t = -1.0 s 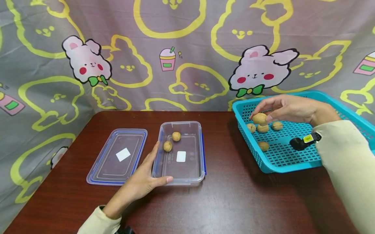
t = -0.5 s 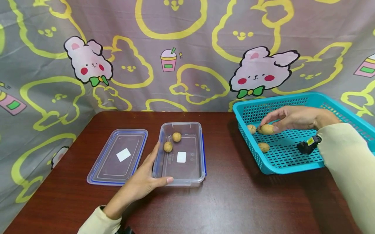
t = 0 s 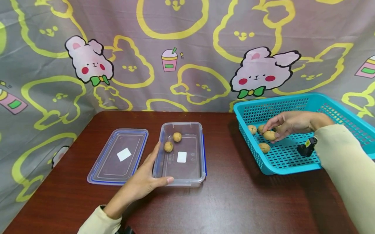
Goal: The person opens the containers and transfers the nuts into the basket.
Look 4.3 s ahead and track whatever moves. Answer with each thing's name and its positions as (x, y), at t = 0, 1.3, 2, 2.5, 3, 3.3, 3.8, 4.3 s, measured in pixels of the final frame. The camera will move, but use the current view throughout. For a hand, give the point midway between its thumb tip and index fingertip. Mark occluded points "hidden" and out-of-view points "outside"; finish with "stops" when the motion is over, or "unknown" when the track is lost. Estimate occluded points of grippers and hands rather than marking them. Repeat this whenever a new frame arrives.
right hand: (269, 135) (271, 133) (260, 113) (235, 112) (210, 125) (195, 131) (176, 142) (172, 141)

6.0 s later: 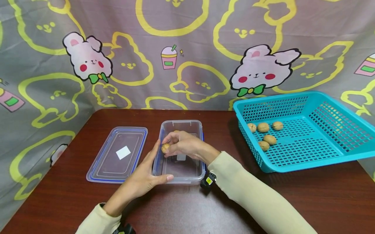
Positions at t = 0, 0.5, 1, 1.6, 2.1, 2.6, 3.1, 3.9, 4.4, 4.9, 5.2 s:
walnut: (165, 148) (170, 147) (193, 134) (250, 111) (269, 106) (274, 114) (278, 124) (280, 135) stops
right hand: (164, 149) (167, 147) (189, 133) (248, 107) (267, 103) (274, 112) (277, 122) (278, 134) (279, 134) (280, 123) (273, 114)

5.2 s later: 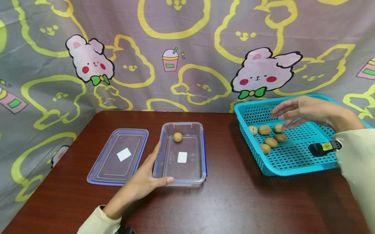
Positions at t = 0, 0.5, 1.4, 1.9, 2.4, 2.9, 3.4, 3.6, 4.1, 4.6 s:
walnut: (178, 137) (178, 137) (178, 137) (178, 137) (177, 136) (173, 138) (169, 143) (168, 144) (167, 148) (167, 148)
right hand: (275, 116) (255, 113) (207, 125) (186, 130) (174, 133) (172, 139) (169, 144) (168, 145) (164, 150) (163, 151)

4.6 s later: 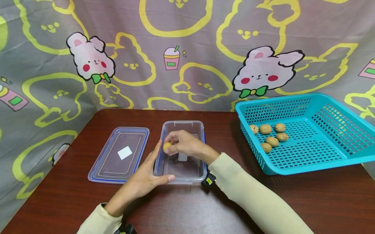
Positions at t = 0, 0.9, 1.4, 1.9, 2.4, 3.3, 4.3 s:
walnut: (168, 147) (181, 140) (221, 128) (273, 107) (290, 104) (295, 124) hidden
right hand: (164, 149) (177, 142) (217, 128) (272, 104) (291, 101) (292, 123) unknown

